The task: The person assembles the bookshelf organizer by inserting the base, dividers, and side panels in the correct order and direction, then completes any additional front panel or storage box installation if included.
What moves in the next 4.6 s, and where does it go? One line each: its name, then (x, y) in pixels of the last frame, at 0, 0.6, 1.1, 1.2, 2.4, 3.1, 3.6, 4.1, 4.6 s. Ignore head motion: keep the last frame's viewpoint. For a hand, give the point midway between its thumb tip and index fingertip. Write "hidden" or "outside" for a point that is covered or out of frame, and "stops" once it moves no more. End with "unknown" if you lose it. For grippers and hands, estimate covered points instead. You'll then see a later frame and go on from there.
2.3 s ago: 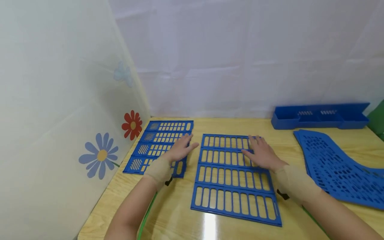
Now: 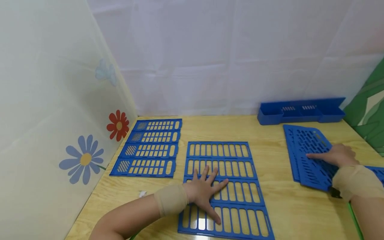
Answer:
blue slotted base panel: (222, 182) (222, 186) hidden hidden (225, 188) stops
blue L-shaped perforated divider: (321, 163) (305, 133) (275, 128) (275, 128) hidden (252, 128) (278, 127) (270, 127) (262, 127)
left hand: (233, 199) (234, 184) unknown
right hand: (330, 157) (317, 115) (285, 121) (284, 122) unknown

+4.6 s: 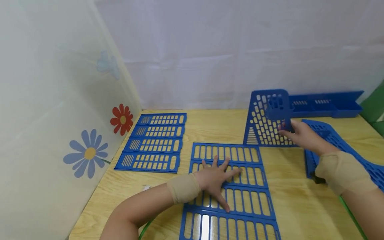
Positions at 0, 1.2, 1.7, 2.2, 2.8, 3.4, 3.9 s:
blue slotted base panel: (228, 187) (226, 183) (229, 174) stops
blue L-shaped perforated divider: (270, 124) (210, 125) (215, 113) stops
blue L-shaped perforated divider: (340, 157) (340, 157) (339, 153) (339, 150) (296, 130) (288, 132) (269, 131)
left hand: (244, 189) (246, 188) (246, 173) (247, 180) (248, 185) unknown
right hand: (287, 132) (230, 124) unknown

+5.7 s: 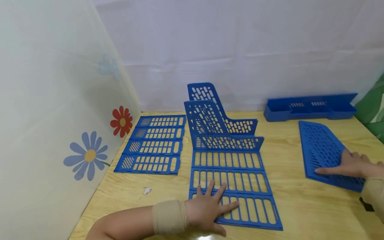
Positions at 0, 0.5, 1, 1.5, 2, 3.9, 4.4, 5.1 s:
blue slotted base panel: (229, 172) (228, 167) (228, 167) (228, 167) (228, 167) (225, 159) (225, 155) (225, 155)
blue L-shaped perforated divider: hidden (334, 158) (342, 139) (295, 142) (294, 143) (208, 133) stops
blue L-shaped perforated divider: hidden hidden hidden (340, 157) (340, 157) hidden hidden (303, 149)
left hand: (243, 219) (241, 210) (241, 210) (240, 209) (238, 207) (233, 199) (227, 206) (222, 209)

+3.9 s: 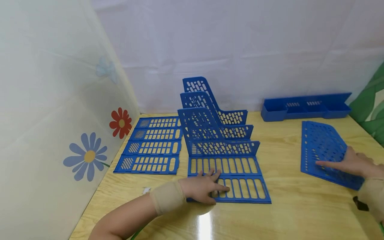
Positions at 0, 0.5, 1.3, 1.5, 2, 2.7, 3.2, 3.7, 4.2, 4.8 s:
blue slotted base panel: (223, 158) (222, 154) (222, 154) (222, 154) (222, 154) (219, 153) (218, 152) stops
blue L-shaped perforated divider: hidden hidden (298, 147) (292, 149) (262, 150) (235, 145) (237, 151) (208, 150) (200, 153) (200, 148)
left hand: (231, 197) (225, 204) (220, 207) (222, 209) (223, 214) (220, 211) (222, 192) (219, 190) (219, 191) (195, 184)

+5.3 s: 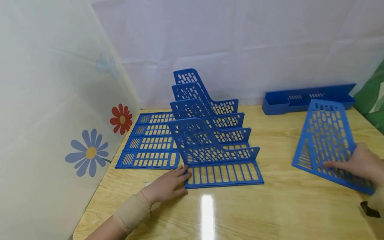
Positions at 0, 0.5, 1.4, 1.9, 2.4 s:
blue L-shaped perforated divider: (330, 147) (308, 149) (294, 153) (260, 165) (251, 169)
left hand: (197, 182) (197, 180) (199, 179) (199, 177) (191, 162)
right hand: (348, 159) (319, 158) (305, 163) (275, 176) (265, 175)

